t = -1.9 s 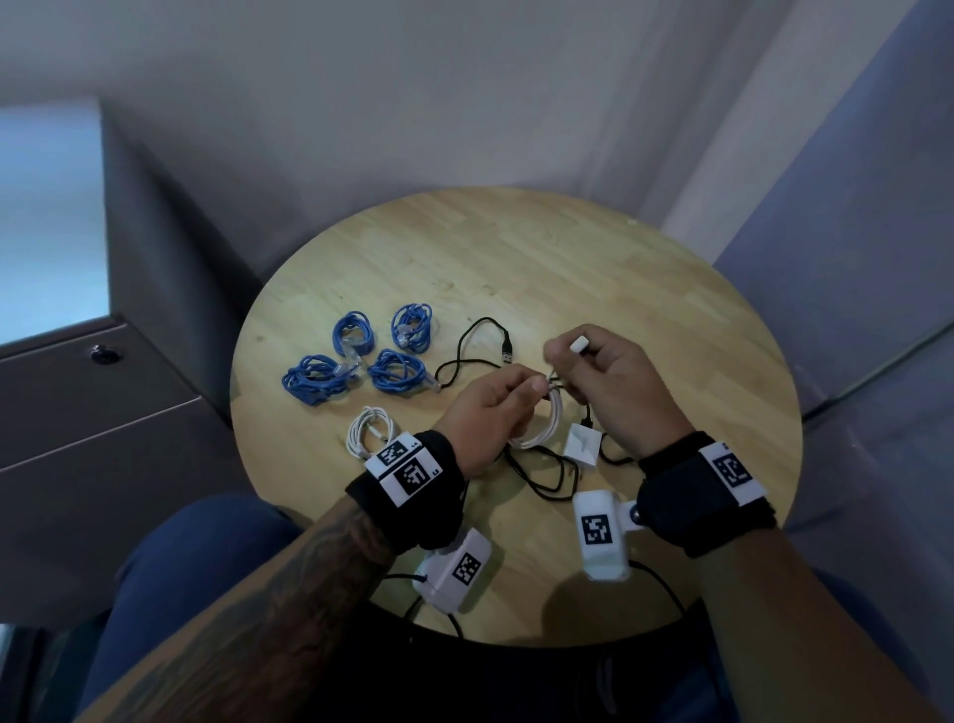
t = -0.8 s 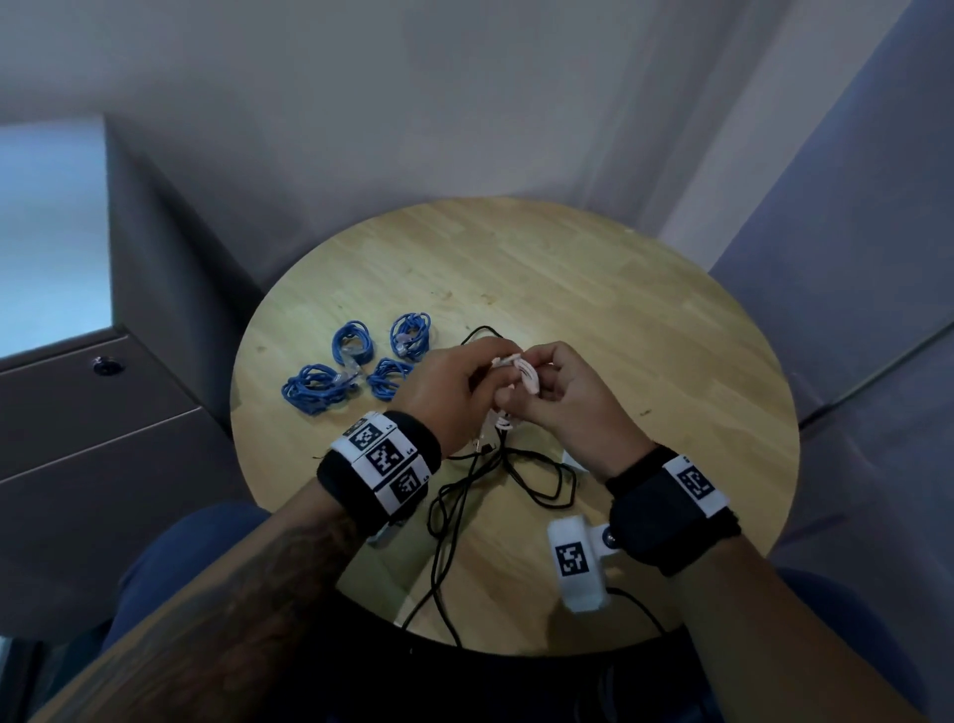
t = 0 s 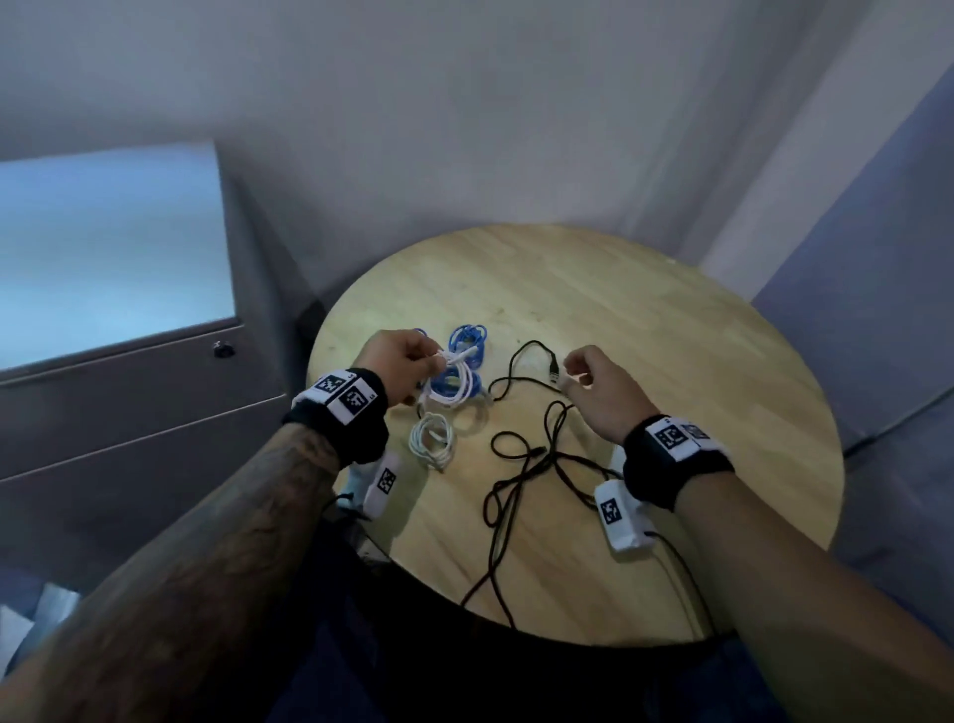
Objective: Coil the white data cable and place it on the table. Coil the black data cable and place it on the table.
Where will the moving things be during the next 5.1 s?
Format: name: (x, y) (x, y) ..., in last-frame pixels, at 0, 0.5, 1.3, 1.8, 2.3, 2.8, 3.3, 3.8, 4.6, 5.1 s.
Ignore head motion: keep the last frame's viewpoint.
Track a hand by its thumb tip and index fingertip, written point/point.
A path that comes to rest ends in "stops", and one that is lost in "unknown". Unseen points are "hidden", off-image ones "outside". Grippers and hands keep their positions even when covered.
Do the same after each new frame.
white data cable: (450, 380) (400, 425) hidden hidden hidden hidden (387, 425) stops
black data cable: (525, 367) (525, 355) (607, 302) (601, 312) (542, 376) (551, 360) (597, 374) (513, 345) (517, 337) (530, 360)
left hand: (435, 363)/(433, 363) (382, 407)/(375, 407) (571, 342)/(577, 322) (511, 328)/(520, 328) (500, 328)/(517, 330) (520, 324)/(538, 313) (563, 365)/(588, 389) (478, 308)/(491, 299) (480, 308)/(494, 302) (512, 320)/(525, 320)
right hand: (556, 375)/(560, 369) (519, 402)/(504, 393) (609, 314)/(601, 320) (680, 313)/(681, 349) (558, 394)/(569, 411) (562, 394)/(543, 401) (631, 319)/(630, 337) (539, 400)/(532, 420) (530, 401)/(517, 413) (561, 384)/(554, 391)

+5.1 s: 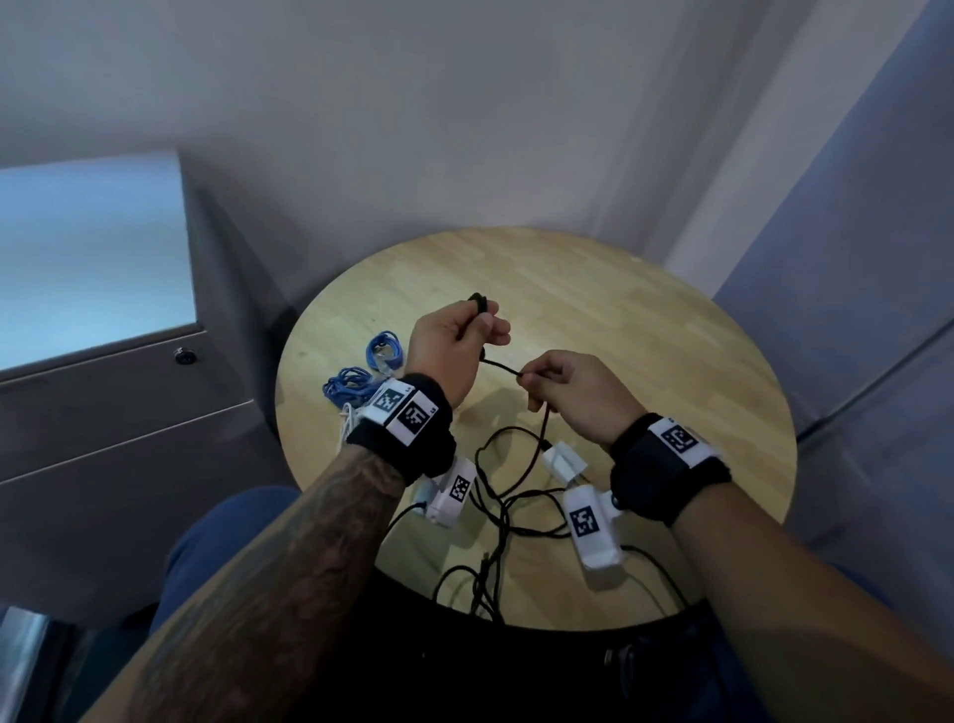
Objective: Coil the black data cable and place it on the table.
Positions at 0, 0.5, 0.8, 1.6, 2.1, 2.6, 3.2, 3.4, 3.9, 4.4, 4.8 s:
black data cable: (489, 355) (522, 348) (509, 344) (491, 336) (437, 307) (496, 359) (495, 336) (470, 331) (537, 359) (521, 364) (524, 345)
white charger with black cord: (563, 462) (563, 462) (563, 462) (569, 410) (629, 354) (680, 347) stops
left hand: (475, 318)/(487, 318) (506, 352)/(515, 361) (497, 347)/(500, 368) (472, 323)/(490, 338) (439, 294)/(451, 305) (486, 345)/(494, 361) (472, 309)/(475, 322) (446, 304)/(461, 299) (523, 350)/(529, 374) (507, 333)/(520, 355) (497, 328)/(509, 331)
right hand: (524, 378)/(517, 385) (533, 351)/(538, 355) (536, 362)/(541, 347) (514, 456)/(527, 474) (609, 396)/(598, 401) (493, 368)/(498, 391) (540, 356)/(538, 374) (499, 417)/(490, 422) (570, 334)/(561, 350) (531, 373)/(536, 390) (536, 351)/(532, 366)

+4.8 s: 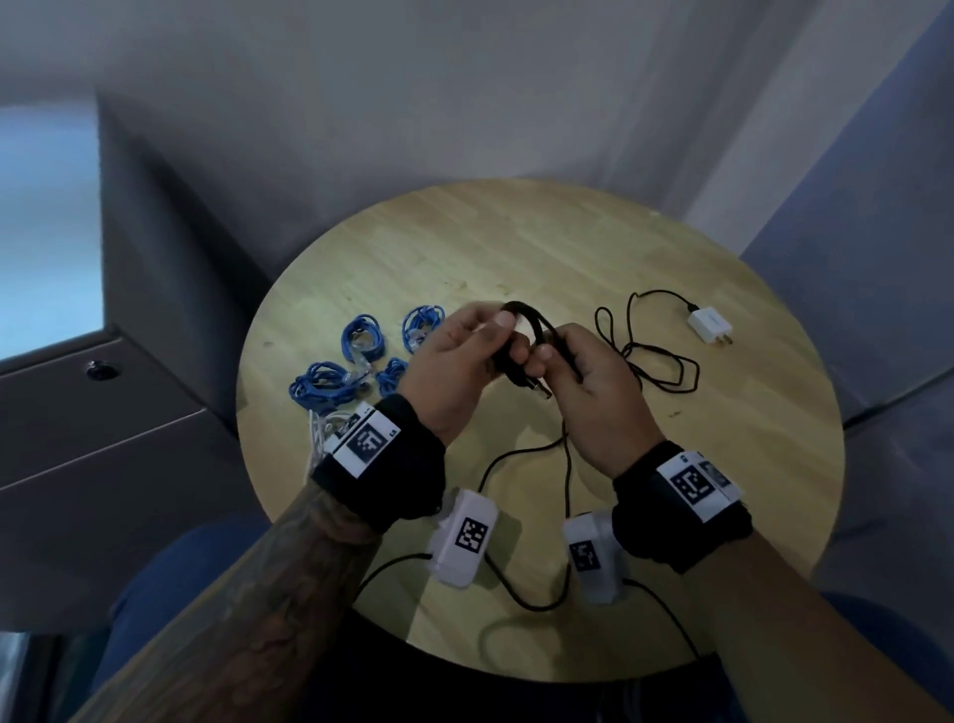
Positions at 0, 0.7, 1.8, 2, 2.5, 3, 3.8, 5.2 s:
black data cable: (525, 343) (520, 376) (531, 369) (532, 377) (522, 367) (533, 363) (543, 392) (530, 370)
left hand: (491, 321)/(507, 324) (495, 358)/(500, 365) (505, 359)/(509, 360) (514, 363)/(518, 363) (501, 359)/(507, 355) (511, 373)/(527, 352) (532, 375)/(527, 382) (504, 351)/(516, 346)
right hand: (540, 350)/(535, 368) (563, 351)/(546, 364) (502, 388)/(527, 330) (520, 361)/(524, 356) (508, 386)/(530, 318) (510, 380)/(539, 327) (542, 353)/(551, 359) (555, 356)/(540, 354)

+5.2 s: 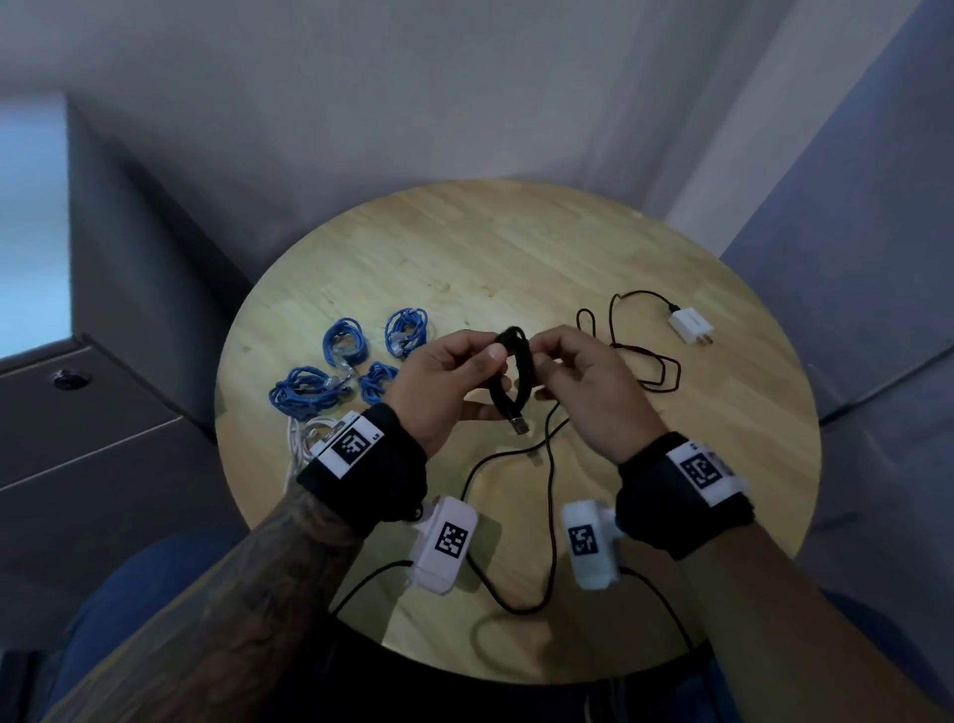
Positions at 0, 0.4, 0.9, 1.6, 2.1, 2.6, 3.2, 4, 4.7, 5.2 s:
black data cable: (511, 373) (507, 392) (504, 385) (499, 398) (485, 381) hidden hidden (447, 445) stops
white charger with black cord: (689, 325) (689, 325) (689, 325) (676, 318) (671, 345) (543, 430) (422, 600) (540, 572) (343, 602) (365, 385)
left hand: (486, 354)/(498, 349) (493, 368)/(502, 358) (490, 355)/(497, 357) (472, 385)/(478, 342) (492, 399)/(474, 373) (513, 322)/(537, 338) (446, 366)/(467, 384) (504, 489)/(477, 518) (328, 370)/(301, 422) (283, 277)/(292, 254)
right hand: (536, 358)/(521, 357) (514, 367)/(502, 383) (507, 381)/(513, 377) (635, 323)/(653, 301) (651, 349)/(682, 342) (521, 454)/(515, 395) (535, 379)/(502, 413) (538, 501)/(535, 491) (569, 453)/(571, 468) (516, 518)/(552, 574)

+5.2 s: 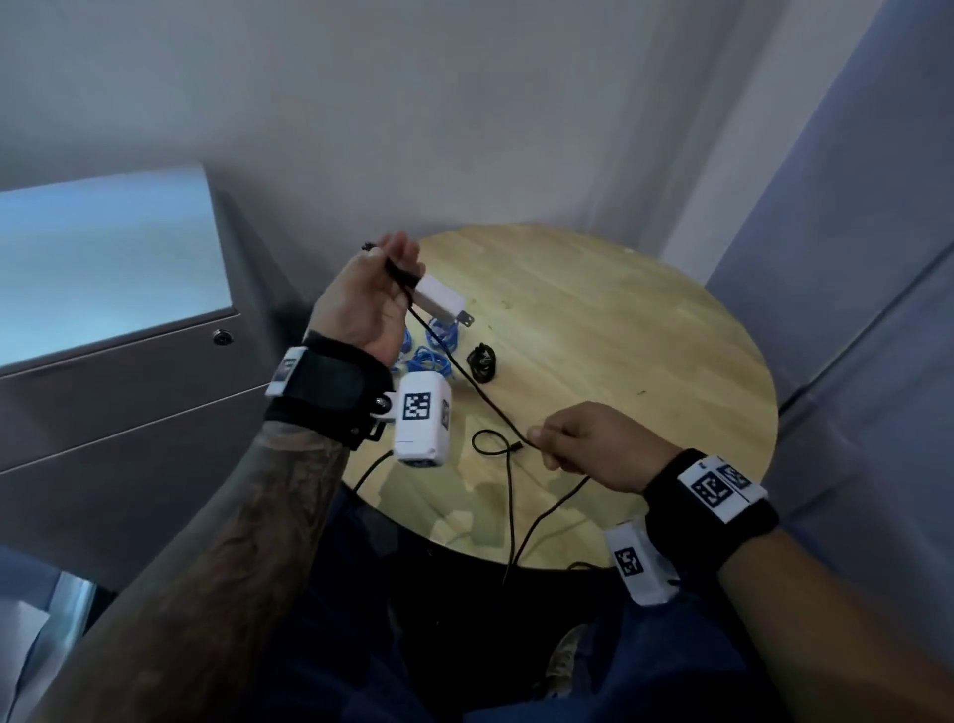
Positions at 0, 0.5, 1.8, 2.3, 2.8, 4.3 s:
white charger with black cord: (440, 298) (439, 437) (417, 425) (477, 472) (527, 387) (499, 389)
left hand: (377, 262)/(384, 248) (492, 347)/(479, 390) (438, 322)/(413, 357) (538, 404)/(537, 425) (546, 399)/(509, 414) (465, 289)/(473, 301)
right hand: (527, 426)/(553, 467) (588, 317)/(578, 333) (584, 338)/(577, 337) (566, 296)/(565, 293) (567, 315)/(565, 310) (524, 375)/(511, 398)

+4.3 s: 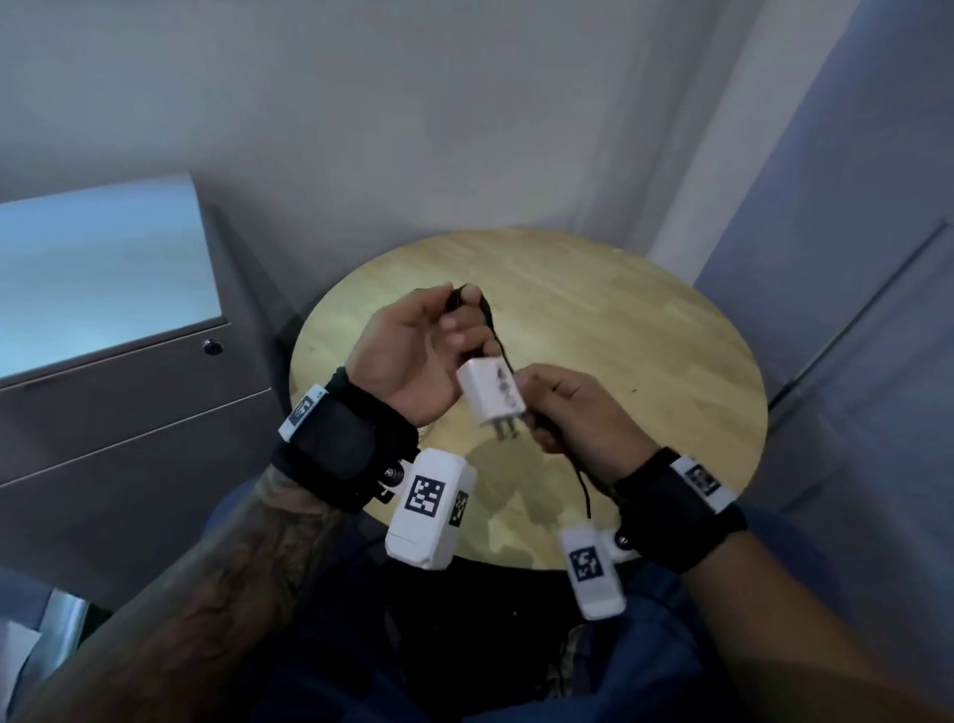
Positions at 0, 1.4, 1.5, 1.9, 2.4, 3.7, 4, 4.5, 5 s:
white charger with black cord: (490, 391) (481, 370) (505, 409) (520, 380) (494, 460) (479, 377) (494, 475) (499, 369) (481, 473)
left hand: (455, 292)/(462, 304) (459, 306)/(476, 306) (499, 339)/(513, 356) (462, 290)/(492, 293) (507, 362)/(526, 391) (433, 319)/(453, 319) (497, 364)/(517, 407) (436, 324)/(453, 314) (502, 357)/(511, 400)
right hand: (515, 376)/(503, 400) (516, 380)/(532, 413) (550, 341)/(554, 360) (518, 380)/(511, 407) (544, 316)/(545, 330) (484, 415)/(481, 441) (527, 350)/(528, 369) (486, 415)/(470, 433) (525, 340)/(527, 362)

